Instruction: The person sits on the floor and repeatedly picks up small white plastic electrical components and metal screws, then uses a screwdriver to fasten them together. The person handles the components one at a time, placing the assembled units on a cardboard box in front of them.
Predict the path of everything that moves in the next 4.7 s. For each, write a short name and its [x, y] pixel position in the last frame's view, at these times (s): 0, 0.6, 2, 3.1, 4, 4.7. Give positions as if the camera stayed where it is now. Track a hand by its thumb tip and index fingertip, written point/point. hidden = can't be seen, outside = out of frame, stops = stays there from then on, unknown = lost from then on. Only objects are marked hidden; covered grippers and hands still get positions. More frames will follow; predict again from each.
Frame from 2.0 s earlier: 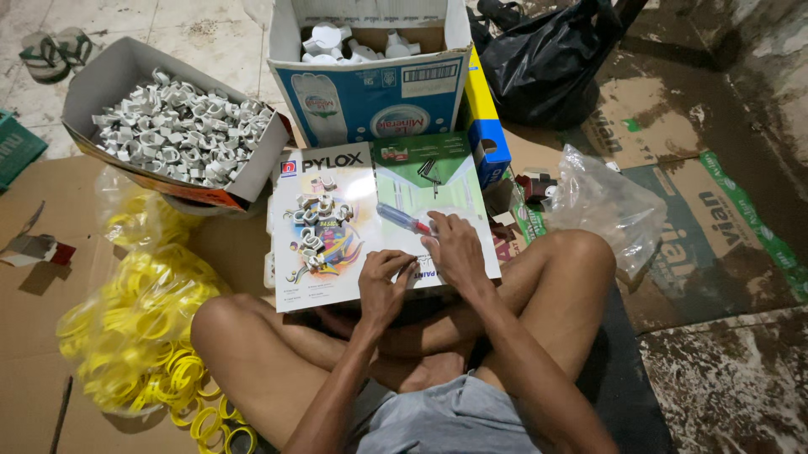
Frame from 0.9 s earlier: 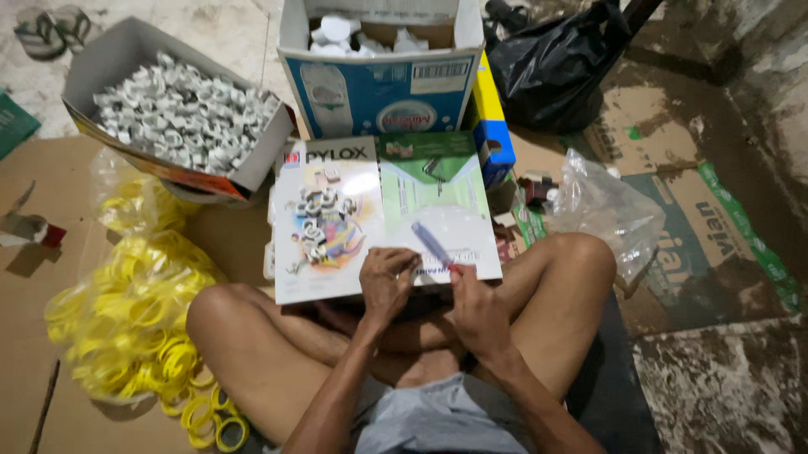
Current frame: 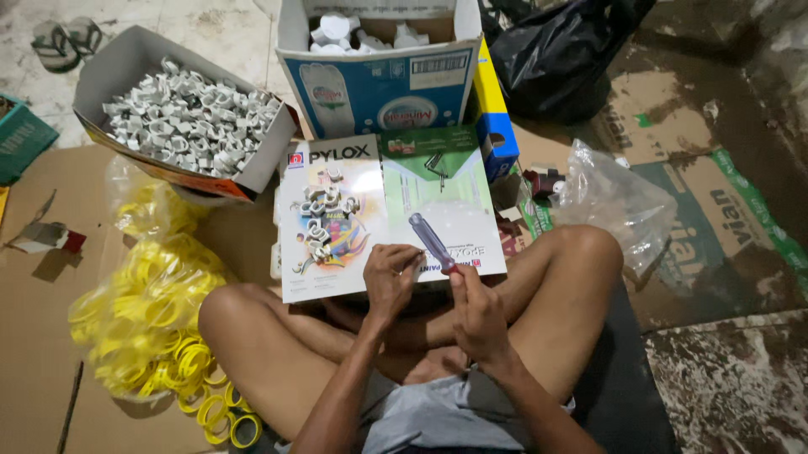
blue and red screwdriver: [446, 259] [440, 262] [428, 229] [436, 209] stops
white plastic cable clip: hidden hidden hidden [319, 247] [326, 248] [332, 263]
thin dark metal screw: hidden hidden hidden [435, 182] [441, 201] [433, 215]
left hand: [423, 258]/[422, 256] [422, 259]/[422, 258] [202, 145]/[200, 146] [322, 257]/[314, 245] [330, 259]/[323, 243] [346, 263]/[321, 253]
right hand: [459, 275]/[448, 273] [453, 275]/[451, 281] [425, 208]/[433, 211] [444, 188]/[446, 186] [449, 199]/[446, 198] [434, 219]/[433, 217]

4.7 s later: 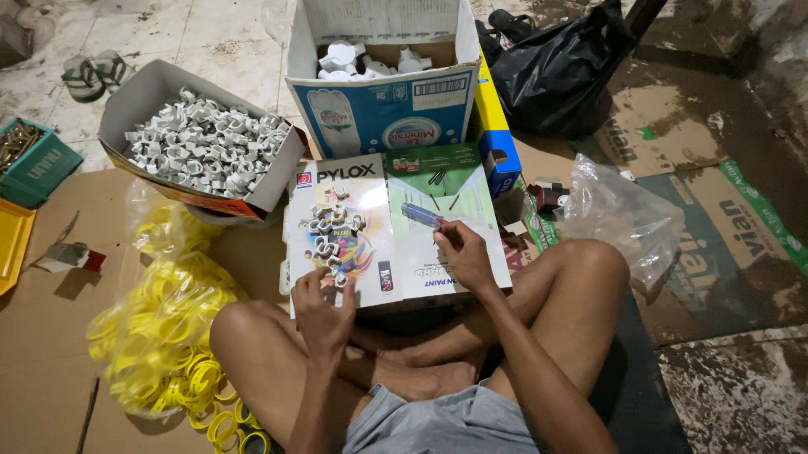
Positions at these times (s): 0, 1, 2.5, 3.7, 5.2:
blue and red screwdriver: [438, 222] [438, 222] [438, 222] [441, 263] [438, 275]
white plastic cable clip: [338, 279] [411, 265] [422, 268] [414, 274] [415, 278]
thin dark metal screw: [437, 231] [417, 254] [419, 265] hidden hidden
left hand: [352, 279]/[328, 269] [404, 280]/[413, 255] [418, 278]/[414, 263] [415, 274]/[417, 268] [413, 277]/[415, 271]
right hand: [437, 235]/[437, 233] [419, 251]/[418, 247] [415, 274]/[417, 262] [452, 277]/[452, 273] [447, 289]/[448, 295]

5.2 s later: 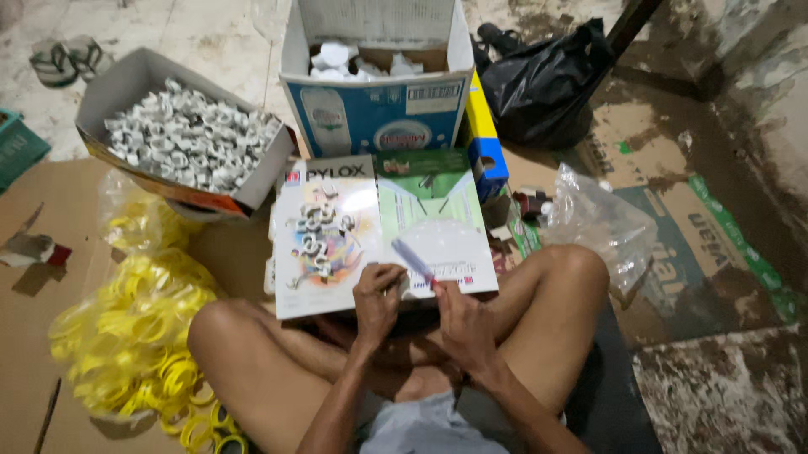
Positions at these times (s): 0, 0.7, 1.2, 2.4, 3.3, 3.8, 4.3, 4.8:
blue and red screwdriver: [428, 275] [428, 276] [434, 241] stops
white plastic cable clip: [404, 277] [403, 276] [384, 264] hidden hidden hidden hidden hidden
white plastic cable clip: hidden hidden hidden hidden [323, 253] [348, 246] [413, 255] [412, 257]
thin dark metal screw: hidden [443, 203] [443, 203] [443, 203] [450, 210] [450, 207] [421, 247] [418, 250]
left hand: [403, 276]/[405, 271] [403, 276]/[404, 268] [386, 267]/[386, 260] [156, 127]/[143, 118] [341, 268]/[333, 255] [354, 259]/[350, 249] [406, 255]/[406, 246] [405, 255]/[410, 249]
right hand: [438, 288]/[438, 295] [439, 285]/[439, 293] [439, 237]/[446, 233] [438, 228]/[444, 231] [450, 212]/[448, 216] [455, 207]/[447, 204] [429, 244]/[426, 241] [426, 246]/[424, 243]

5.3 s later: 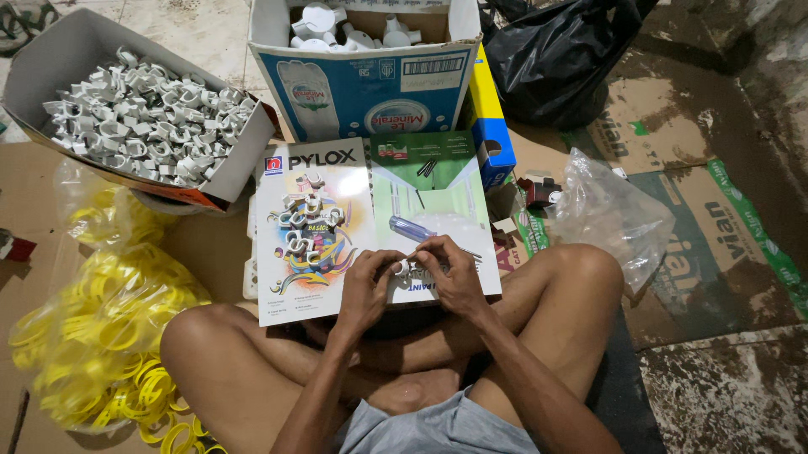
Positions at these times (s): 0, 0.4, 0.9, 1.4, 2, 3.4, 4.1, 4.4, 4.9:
blue and red screwdriver: [428, 236] [428, 236] [428, 236] [428, 236] [428, 236] [416, 286] stops
white plastic cable clip: [404, 266] [403, 267] [403, 272] [403, 282] stops
left hand: [398, 264]/[403, 257] [396, 266]/[407, 259] [404, 275]/[406, 262] [400, 291]/[409, 280] [401, 288]/[402, 278] [400, 283]/[404, 280] [396, 286]/[399, 288] [399, 284]/[404, 280] [401, 282]/[405, 279]
right hand: [420, 251]/[417, 249] [417, 255]/[419, 253] [408, 267]/[410, 265] [403, 280]/[406, 278] [399, 285]/[397, 282] [420, 302]/[410, 271] [420, 303]/[412, 275] [421, 302]/[412, 267] [424, 298]/[415, 269]

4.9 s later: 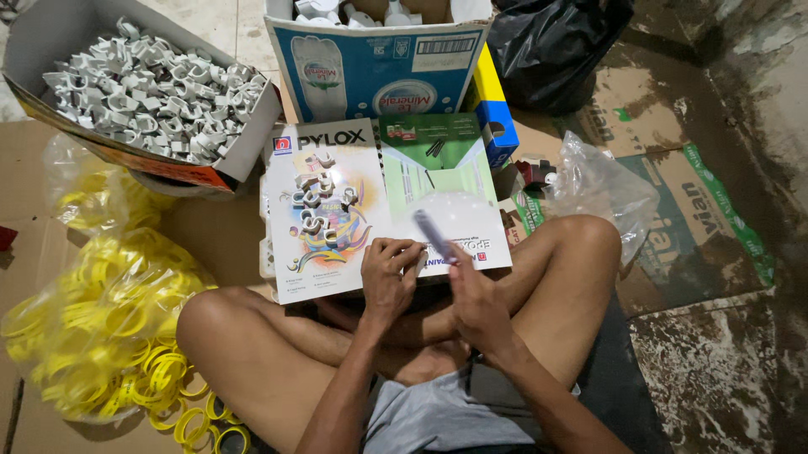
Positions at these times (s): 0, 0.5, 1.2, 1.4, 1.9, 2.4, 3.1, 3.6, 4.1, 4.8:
blue and red screwdriver: [447, 253] [438, 260] [441, 214] [433, 210] [429, 203] stops
left hand: [422, 254]/[427, 251] [416, 258]/[421, 258] [414, 263]/[422, 245] [403, 254]/[406, 241] [138, 90]/[126, 92] [81, 56]/[78, 51] [137, 25]/[125, 26] [180, 56]/[161, 41] [170, 39]/[130, 11] [347, 178]/[336, 154]
right hand: [456, 264]/[444, 238] [445, 274]/[441, 258] [449, 221]/[447, 213] [439, 213]/[435, 203] [441, 209]/[436, 198] [439, 208]/[435, 196] [436, 201]/[433, 192] [433, 203]/[431, 193] [434, 204]/[432, 194] [443, 192]/[440, 189]

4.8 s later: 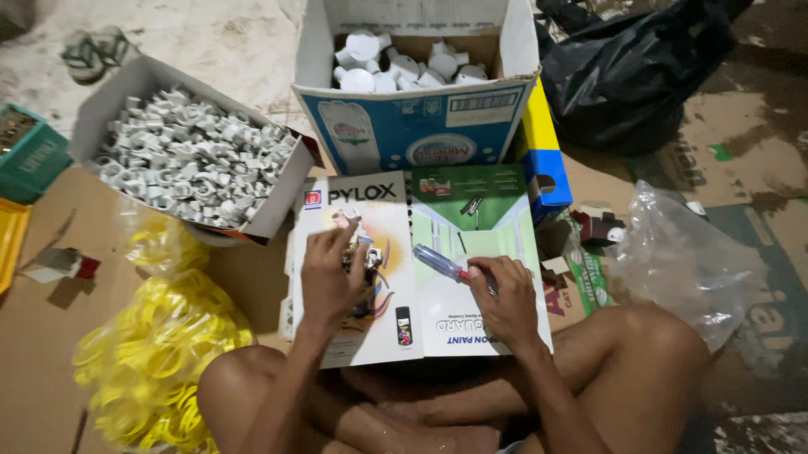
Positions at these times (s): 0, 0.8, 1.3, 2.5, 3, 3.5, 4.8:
blue and red screwdriver: [458, 274] [458, 274] [458, 274] [458, 274] [458, 274] [458, 274] [476, 351]
white plastic cable clip: hidden [373, 269] [444, 316] [434, 325] [441, 334] stops
thin dark metal screw: [462, 242] [458, 233] [453, 306] [441, 316] [444, 325] hidden hidden
left hand: [366, 249]/[356, 225] [379, 276]/[379, 266] [433, 321]/[437, 312] [431, 322]/[432, 320] [441, 340]/[442, 325] [440, 339]/[441, 326] [442, 339]/[448, 337]
right hand: [471, 270]/[469, 264] [459, 238]/[454, 226] [461, 304]/[459, 298] [451, 322]/[449, 317] [442, 329]/[442, 324] [446, 337]/[437, 332] [484, 378]/[481, 364]

